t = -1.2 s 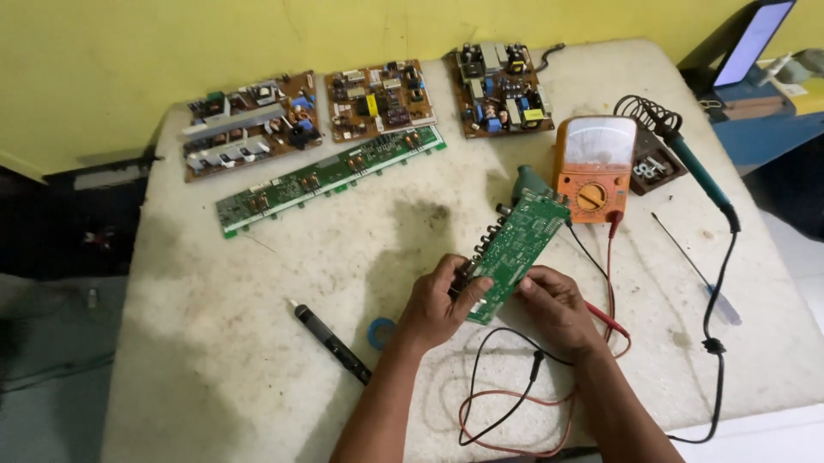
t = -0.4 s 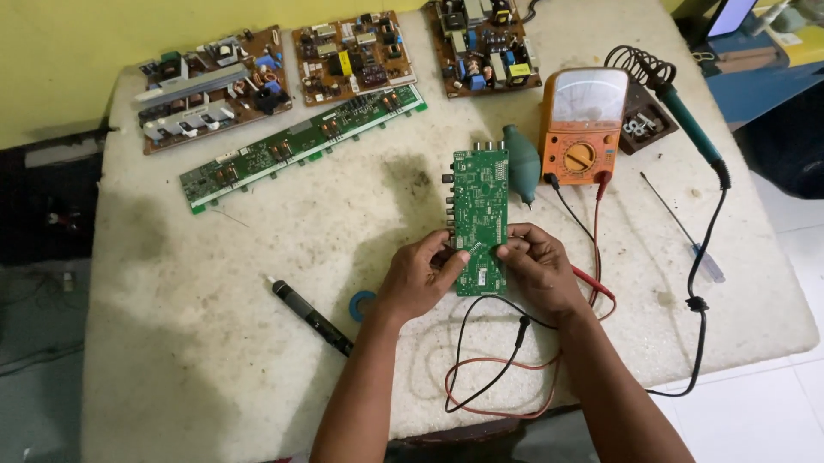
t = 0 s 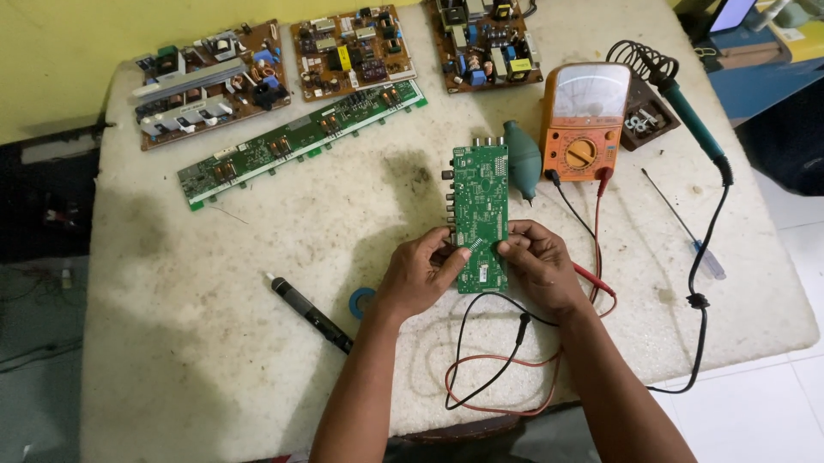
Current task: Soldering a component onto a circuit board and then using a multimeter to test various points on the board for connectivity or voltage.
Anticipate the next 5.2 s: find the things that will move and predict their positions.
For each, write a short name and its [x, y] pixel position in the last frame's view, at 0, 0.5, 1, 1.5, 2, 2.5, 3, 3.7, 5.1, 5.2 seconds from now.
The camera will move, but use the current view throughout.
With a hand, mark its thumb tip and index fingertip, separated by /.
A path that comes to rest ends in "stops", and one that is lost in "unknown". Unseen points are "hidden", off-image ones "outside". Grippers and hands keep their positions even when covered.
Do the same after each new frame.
small green circuit board with connectors: [480, 217] [472, 221] [468, 229] [470, 227] [478, 227] [482, 221] [486, 216] [463, 226] [469, 232] [469, 232]
red multimeter probe: [594, 279] [594, 279] [594, 279] [594, 279] [594, 279] [594, 279] [594, 279] [594, 279] [589, 301] [586, 332]
left hand: [471, 252]/[457, 230] [452, 243]/[449, 237] [446, 247]/[446, 238] [446, 247]/[448, 237] [480, 259]/[479, 235] [483, 264]/[481, 236] [451, 240]/[461, 229] [448, 240]/[437, 234] [489, 331]/[490, 316] [511, 335]/[511, 331]
right hand: [502, 248]/[502, 233] [490, 251]/[491, 237] [491, 251]/[492, 236] [487, 249]/[490, 236] [498, 257]/[488, 213] [490, 269]/[487, 213] [481, 272]/[505, 212] [477, 272]/[486, 228] [563, 289]/[549, 256] [543, 313]/[519, 265]

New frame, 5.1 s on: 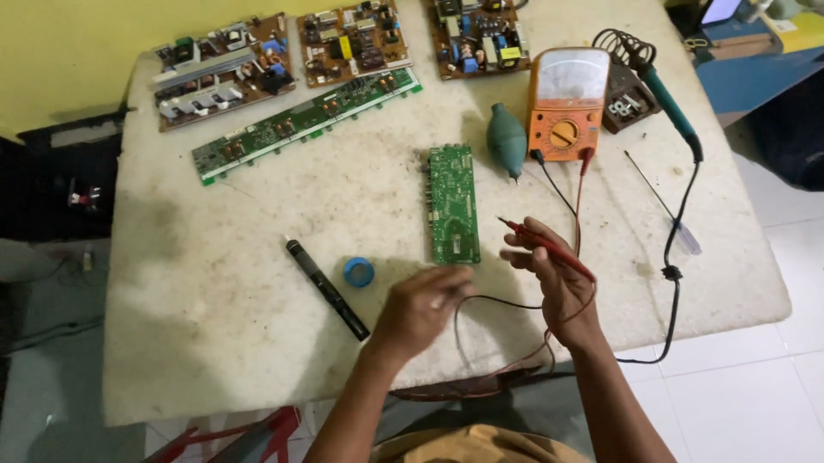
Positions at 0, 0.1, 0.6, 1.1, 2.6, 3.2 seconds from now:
red multimeter probe: [551, 250] [541, 267] [513, 318] [382, 282] [422, 282] [422, 283]
black multimeter probe: [493, 295] [493, 295] hidden hidden [528, 263] [527, 265]
left hand: [470, 292]/[472, 277] [491, 295]/[491, 291] [472, 293]/[464, 277] [409, 245]/[411, 232] [448, 257]/[449, 238] [447, 258]/[449, 239]
right hand: [537, 249]/[527, 222] [513, 266]/[496, 227] [498, 317]/[473, 280] [552, 278]/[537, 254] [506, 259]/[514, 255] [508, 263]/[516, 258]

